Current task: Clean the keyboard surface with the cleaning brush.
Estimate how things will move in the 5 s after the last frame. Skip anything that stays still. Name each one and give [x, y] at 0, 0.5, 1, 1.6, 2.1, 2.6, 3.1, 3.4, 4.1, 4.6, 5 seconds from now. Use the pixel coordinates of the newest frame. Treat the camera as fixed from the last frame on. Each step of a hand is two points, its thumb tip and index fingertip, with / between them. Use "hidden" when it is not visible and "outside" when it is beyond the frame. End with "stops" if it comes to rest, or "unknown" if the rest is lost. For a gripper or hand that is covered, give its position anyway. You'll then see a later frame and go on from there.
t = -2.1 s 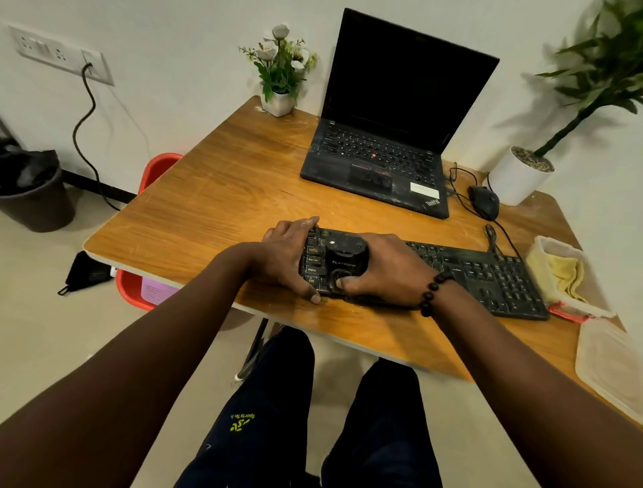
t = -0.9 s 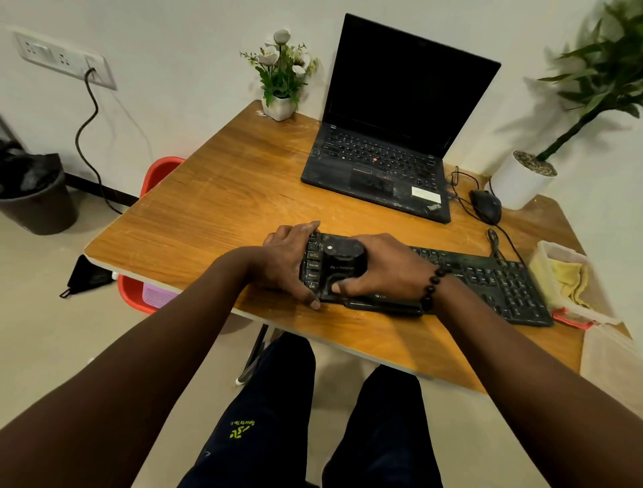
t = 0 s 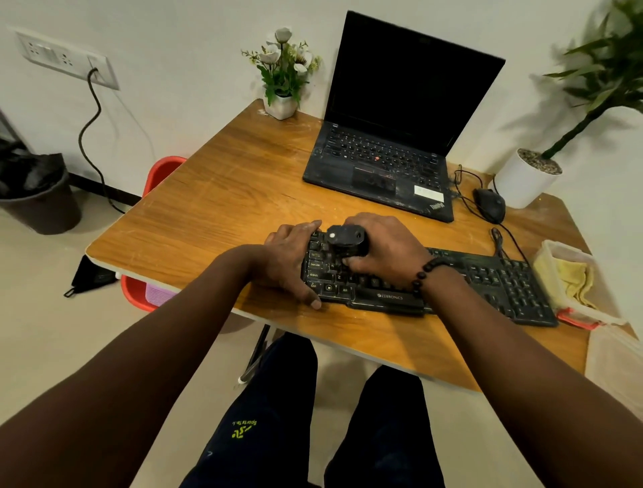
black cleaning brush: [347, 246] [333, 247] [331, 244] [338, 240] [343, 235] [345, 231] [341, 219] [341, 223] [348, 207] [332, 217] [333, 210]
left hand: [321, 305]/[322, 216] [321, 307]/[321, 217] [322, 307]/[324, 222] [321, 303]/[322, 219] [321, 304]/[321, 216] [321, 305]/[322, 217] [320, 305]/[320, 215] [321, 304]/[319, 214] [319, 304]/[319, 210] [312, 305]/[310, 209] [314, 307]/[311, 206]
right hand: [339, 263]/[339, 239] [334, 272]/[332, 253] [331, 264]/[329, 245] [334, 258]/[335, 239] [338, 252]/[337, 233] [338, 249]/[338, 228] [335, 239]/[337, 217] [335, 242]/[338, 223] [339, 223]/[343, 202] [323, 236]/[326, 214] [325, 227]/[330, 210]

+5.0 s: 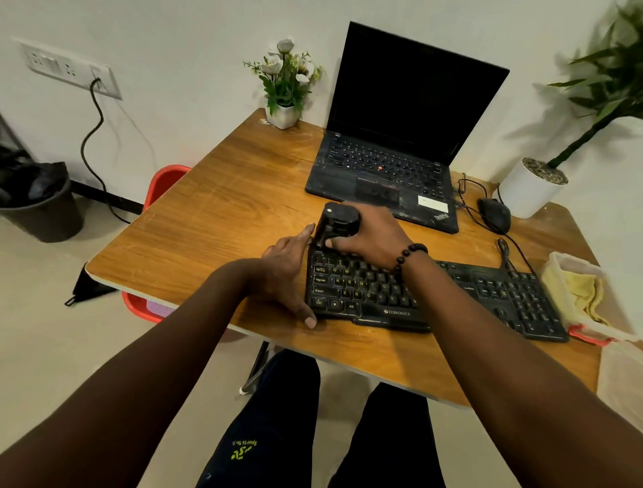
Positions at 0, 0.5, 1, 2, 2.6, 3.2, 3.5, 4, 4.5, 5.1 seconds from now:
black cleaning brush: [337, 224] [326, 234] [333, 246] [340, 275] [341, 274] [335, 234] [326, 229] [336, 227] [447, 241] [494, 244]
left hand: [317, 324]/[314, 220] [318, 321]/[313, 230] [321, 325]/[316, 228] [318, 323]/[317, 225] [320, 326]/[318, 225] [317, 324]/[314, 225] [318, 322]/[312, 227] [320, 323]/[314, 224] [321, 321]/[318, 227] [371, 320]/[374, 236]
right hand: [328, 242]/[333, 224] [314, 252]/[323, 234] [318, 263]/[327, 241] [324, 294]/[330, 267] [333, 298]/[336, 273] [325, 252]/[330, 230] [320, 248]/[323, 227] [323, 240]/[334, 221] [436, 255]/[445, 235] [479, 257]/[487, 240]

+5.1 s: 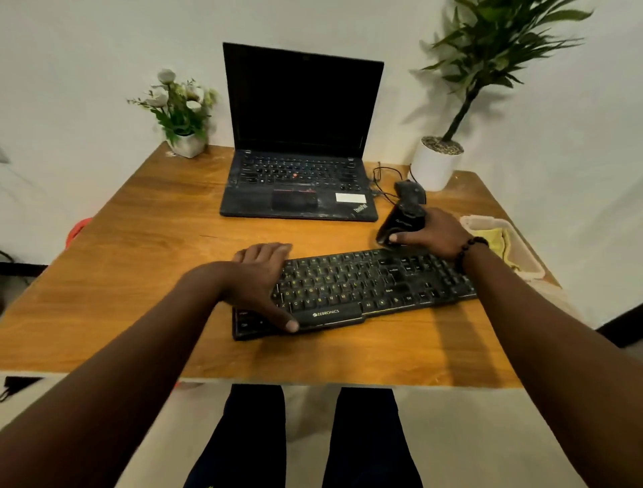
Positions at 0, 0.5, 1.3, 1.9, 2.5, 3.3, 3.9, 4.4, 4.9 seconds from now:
black cleaning brush: [403, 223] [443, 224] [463, 245] [442, 306] [395, 312] [239, 308] [206, 273] [219, 232] [223, 222]
black keyboard: [357, 287] [363, 287] [344, 282] [344, 286] [345, 287] [343, 286] [341, 285] [345, 283] [348, 283]
left hand: [295, 329]/[291, 244] [377, 317]/[358, 249] [359, 316]/[343, 246] [357, 321]/[344, 249] [269, 340]/[281, 245] [218, 347]/[227, 244] [205, 338]/[215, 259] [215, 332]/[202, 241] [218, 331]/[199, 235]
right hand: [392, 239]/[398, 221] [436, 241]/[443, 217] [451, 254]/[471, 241] [419, 307]/[443, 302] [372, 317]/[395, 312] [216, 327]/[233, 300] [193, 284]/[204, 262] [204, 242]/[214, 224] [211, 238]/[218, 223]

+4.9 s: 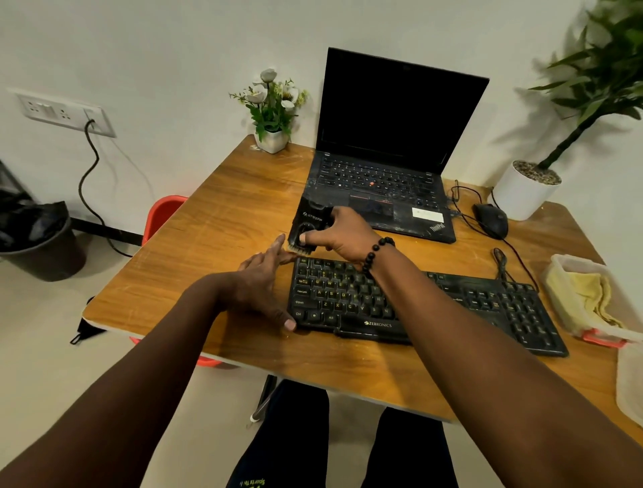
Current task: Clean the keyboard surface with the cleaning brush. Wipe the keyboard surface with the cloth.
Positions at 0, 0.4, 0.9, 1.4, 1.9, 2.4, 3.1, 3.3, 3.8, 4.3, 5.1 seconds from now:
black cleaning brush: [310, 223] [340, 236] [473, 233] [511, 313] [580, 382] [580, 387] stops
yellow cloth: [590, 296] [590, 296] [590, 296] [590, 296] [590, 296] [590, 296] [590, 296] [573, 277] [603, 270] [641, 261] [508, 297]
black keyboard: [425, 305] [418, 302] [410, 301] [418, 301] [416, 302] [416, 302] [416, 302] [416, 302] [416, 302] [416, 301] [386, 297]
left hand: [294, 329]/[283, 232] [294, 326]/[292, 236] [296, 322]/[301, 238] [401, 340]/[401, 262] [461, 354]/[464, 304] [466, 343]/[463, 309] [556, 351]/[552, 302] [541, 357]/[529, 293] [523, 337]/[501, 282] [480, 357]/[466, 270] [451, 349]/[435, 266]
right hand: [300, 238]/[307, 224] [332, 251]/[340, 238] [459, 239]/[468, 226] [516, 306]/[505, 305] [590, 377]/[610, 372] [598, 383]/[611, 380] [590, 290]/[585, 267] [573, 284]/[574, 258] [575, 277]/[568, 265] outside [467, 295]/[490, 274]

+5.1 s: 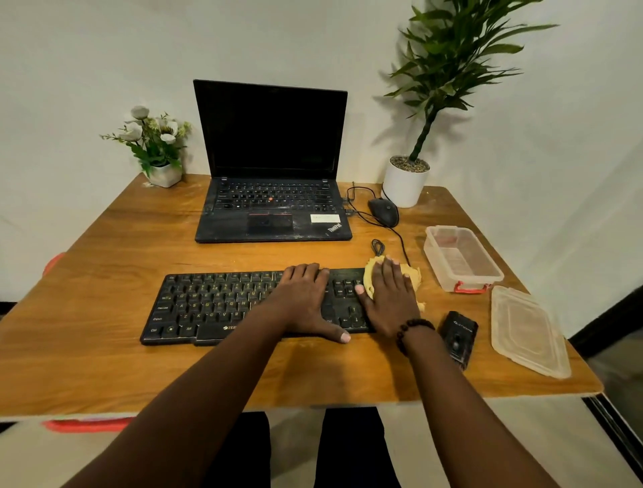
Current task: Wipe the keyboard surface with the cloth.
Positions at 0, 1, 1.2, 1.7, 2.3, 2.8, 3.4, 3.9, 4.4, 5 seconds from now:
yellow cloth: [392, 277] [382, 292] [384, 278] [374, 274] [377, 274] [369, 275] [363, 255] [346, 296] [327, 282] [316, 283]
black keyboard: [285, 305] [283, 306] [283, 306] [283, 306] [285, 306] [285, 305] [286, 304] [287, 306] [296, 304] [299, 302]
left hand: [349, 337]/[329, 264] [342, 338]/[330, 265] [343, 338]/[330, 265] [341, 340]/[329, 264] [333, 338]/[316, 262] [335, 338]/[315, 264] [320, 348]/[312, 258] [315, 343]/[302, 258] [279, 349]/[277, 266] [286, 344]/[278, 264]
right hand: [361, 284]/[380, 260] [347, 303]/[368, 275] [357, 269]/[371, 254] [374, 254]/[367, 262] [357, 285]/[355, 269] [344, 279]/[346, 272] [375, 252]/[371, 253] [337, 309]/[334, 299] [292, 280]/[307, 257] [283, 288]/[295, 261]

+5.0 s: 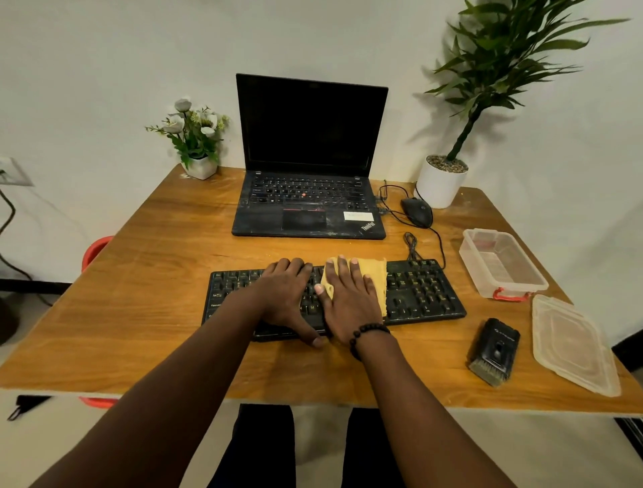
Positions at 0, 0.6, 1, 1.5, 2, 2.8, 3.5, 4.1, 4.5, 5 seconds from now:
yellow cloth: [358, 282] [363, 302] [353, 270] [320, 291] [315, 288] [335, 287] [268, 301] [258, 280] [249, 303] [307, 323]
black keyboard: [335, 299] [344, 297] [348, 298] stops
left hand: [322, 340]/[314, 260] [334, 342]/[322, 256] [290, 344]/[286, 261] [290, 342]/[288, 263] [292, 341]/[288, 264] [284, 348]/[277, 255] [245, 345]/[233, 262] [248, 346]/[222, 256] [242, 348]/[224, 255] [245, 348]/[234, 260]
right hand: [320, 284]/[331, 258] [399, 277]/[370, 279] [325, 261]/[331, 255] [290, 320]/[294, 285] [292, 313]/[294, 279] [362, 264]/[339, 267] [238, 335]/[241, 294] [220, 297]/[230, 269] [228, 344]/[214, 324] [311, 361]/[281, 338]

